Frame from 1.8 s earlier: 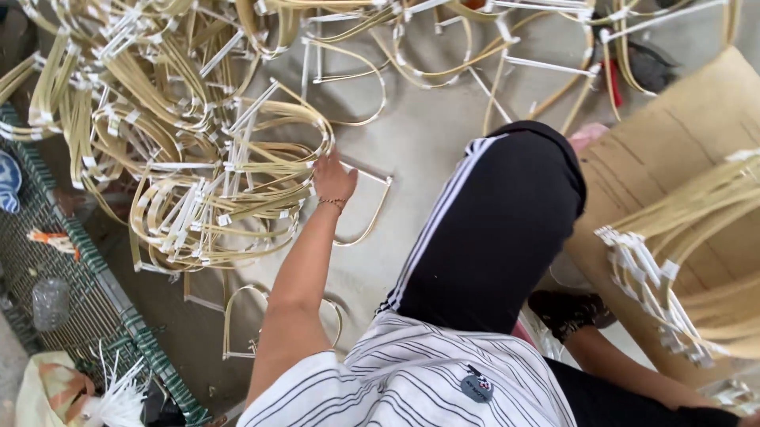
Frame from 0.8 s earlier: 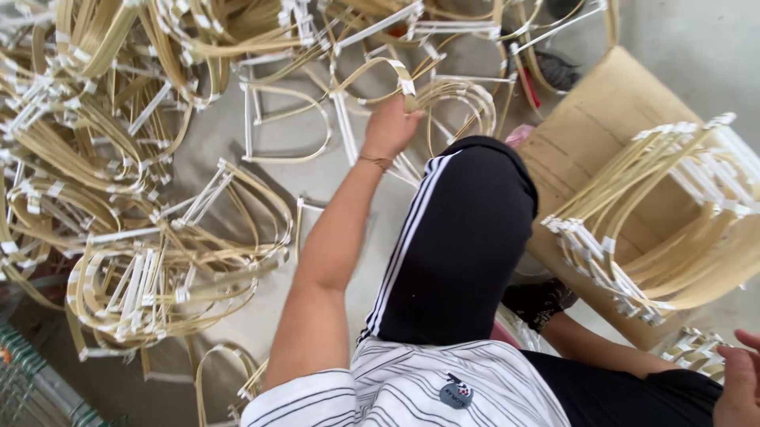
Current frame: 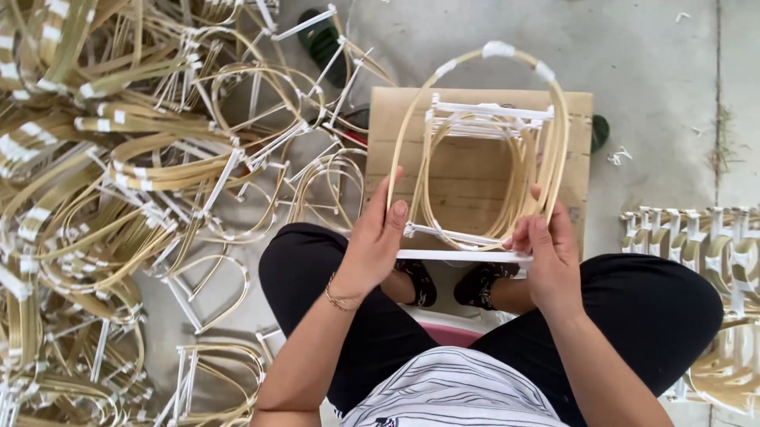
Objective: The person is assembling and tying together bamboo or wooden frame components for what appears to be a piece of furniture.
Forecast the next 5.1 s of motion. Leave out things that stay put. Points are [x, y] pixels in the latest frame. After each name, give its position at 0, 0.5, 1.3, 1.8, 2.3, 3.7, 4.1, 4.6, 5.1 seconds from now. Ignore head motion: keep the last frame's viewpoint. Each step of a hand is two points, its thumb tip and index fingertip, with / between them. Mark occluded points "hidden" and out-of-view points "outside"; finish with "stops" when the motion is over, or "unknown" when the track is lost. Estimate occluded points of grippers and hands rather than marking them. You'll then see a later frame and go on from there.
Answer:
U-shaped bamboo frame with white crossbar: [477, 154] [503, 156] [461, 168] stops
U-shaped bamboo frame with white crossbar: [327, 196] [327, 196] [327, 196] [321, 204] [367, 155] [455, 207] [457, 208] [445, 183] [474, 150]
left hand: [407, 207]/[397, 169] [424, 188]/[418, 155] [317, 142]/[304, 138] [353, 190]/[348, 200] [353, 236]/[339, 218] [374, 167]/[382, 153] [381, 173]/[388, 158] [380, 145]/[376, 131] [407, 146]/[397, 112]
right hand: [542, 216]/[542, 184] [537, 206]/[554, 175] [577, 189]/[593, 160] [590, 184]/[597, 165] [566, 181]/[515, 179] [548, 220]/[525, 227] [559, 181]/[516, 193] [517, 236]/[522, 184] [513, 171]/[537, 136]

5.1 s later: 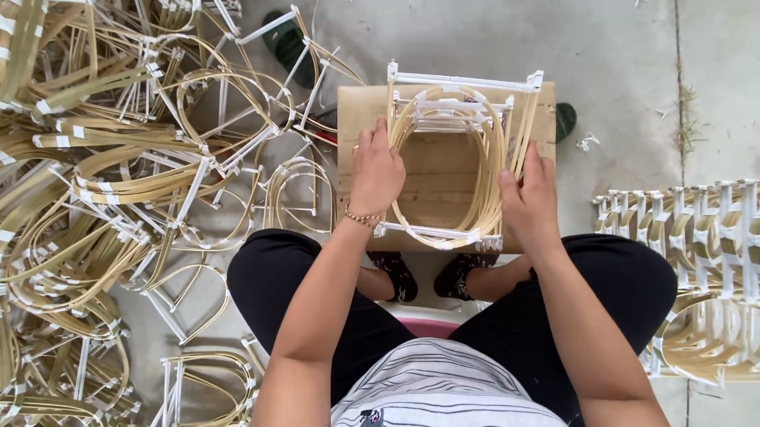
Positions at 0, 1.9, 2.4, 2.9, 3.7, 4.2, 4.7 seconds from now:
U-shaped bamboo frame with white crossbar: hidden [184, 212] [257, 194] [256, 194] [395, 143] [475, 149] [488, 143]
U-shaped bamboo frame with white crossbar: hidden [179, 214] [244, 196] [193, 240] hidden hidden hidden
left hand: [393, 151]/[379, 116] [176, 240]/[174, 240] [177, 252]/[211, 236] [131, 279]/[154, 255] [343, 193]/[346, 161] [387, 179]/[386, 148] [395, 161]/[399, 135]
right hand: [505, 172]/[528, 134] [628, 165]/[629, 150] [381, 225]/[349, 178] [367, 237]/[345, 249] [472, 187]/[503, 135] [560, 189]/[573, 145] [550, 188]/[559, 156]

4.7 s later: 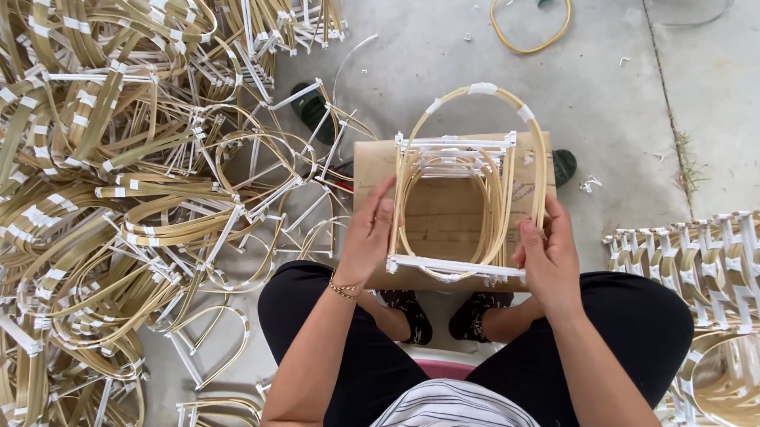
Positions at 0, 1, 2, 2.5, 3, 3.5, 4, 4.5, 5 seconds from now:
stack of U-shaped bamboo frames: [454, 208] [454, 208] [454, 208] [454, 208] [454, 208] [454, 208] [416, 242] [415, 251] [430, 241]
U-shaped bamboo frame with white crossbar: [469, 184] [454, 206] [447, 210] [447, 210] [447, 210] [447, 210] hidden hidden hidden
white tying strip: hidden hidden [558, 329] [535, 319] [534, 319] [609, 214] [526, 303] [517, 286] [498, 283]
left hand: [391, 201]/[395, 180] [403, 215]/[385, 184] [246, 253]/[233, 260] unknown
right hand: [529, 222]/[535, 194] [505, 229]/[516, 201] [521, 343]/[527, 334] [530, 313]/[536, 325] [511, 330]/[509, 330] [589, 215]/[586, 213] [477, 236]/[477, 233] [473, 239]/[471, 238] [466, 255]/[465, 255]

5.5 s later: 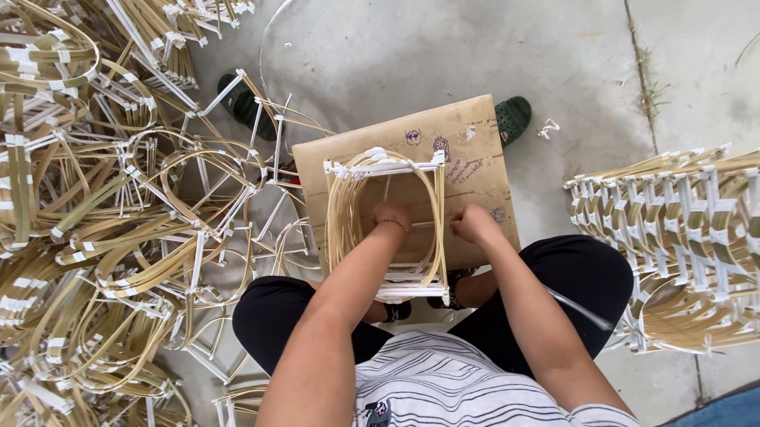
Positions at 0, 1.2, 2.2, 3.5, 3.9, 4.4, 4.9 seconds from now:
white tying strip: [433, 223] [422, 245] [451, 241] [466, 230] [456, 215] [447, 230] [459, 215]
left hand: [399, 221]/[395, 220] [421, 223]/[428, 235] [442, 225]/[444, 220] [464, 238]/[463, 234] [444, 209]/[445, 207] [447, 226]/[450, 223] [446, 230]/[450, 216]
right hand: [451, 223]/[454, 226] [430, 258]/[429, 253] [478, 237]/[476, 232] [481, 224]/[475, 217] [467, 214]/[459, 209] [445, 231]/[442, 224] [463, 210]/[468, 199]

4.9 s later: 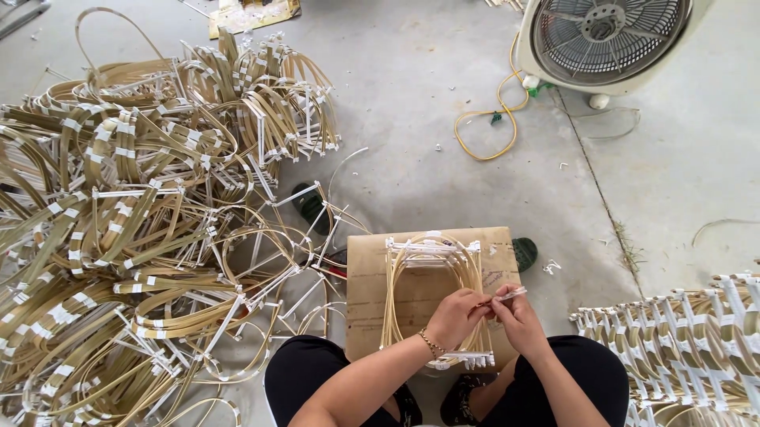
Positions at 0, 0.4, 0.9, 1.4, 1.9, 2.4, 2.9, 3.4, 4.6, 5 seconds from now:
white tying strip: [496, 299] [485, 292] [495, 300] [484, 298] [489, 293] [475, 305] stops
white tying strip: hidden hidden hidden hidden hidden hidden outside [610, 399] [381, 297] [367, 300]
left hand: [486, 309]/[490, 298] [485, 296]/[486, 296] [490, 305]/[493, 299] [482, 295]/[482, 302] [481, 288]/[481, 286] [466, 282]/[455, 255] [333, 273]/[331, 270] [364, 305]/[367, 301] [382, 305]/[384, 288] [368, 298]/[368, 295]
right hand: [495, 302]/[498, 294] [489, 311]/[504, 299] [497, 306]/[513, 297] [486, 307]/[490, 295] [496, 298]/[504, 299] [647, 382]/[644, 371] outside [623, 390]/[623, 383] [415, 321]/[422, 319] [401, 303]/[411, 303]

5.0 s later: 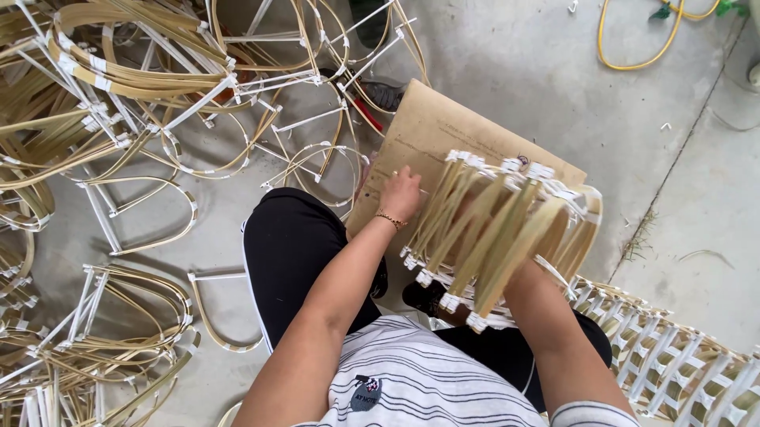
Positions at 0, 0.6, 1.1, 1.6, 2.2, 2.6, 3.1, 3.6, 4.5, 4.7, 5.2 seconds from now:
stack of U-shaped bamboo frames: [499, 240] [504, 243] [505, 256] stops
white tying strip: [418, 190] [454, 229] [459, 230] [450, 216] [485, 226] [488, 245] [481, 240] [458, 219] [466, 225] [469, 214] [455, 203]
left hand: [416, 186]/[415, 183] [398, 234]/[401, 229] [463, 246]/[469, 240] [465, 222]/[464, 220] [466, 250]/[465, 221] [459, 248]/[464, 231] [465, 230]/[461, 223] [425, 189]/[430, 195] [458, 228]/[458, 224] [459, 225]/[461, 223] [443, 229]/[459, 215]
right hand: [459, 217]/[465, 221] [506, 267]/[509, 266] [474, 238]/[466, 232] [462, 236]/[458, 222] [459, 226]/[447, 224] [467, 252]/[461, 249] [480, 240]/[488, 235] [481, 242]/[481, 238] [494, 225]/[483, 232] [476, 228]/[471, 211] [461, 213]/[455, 209]

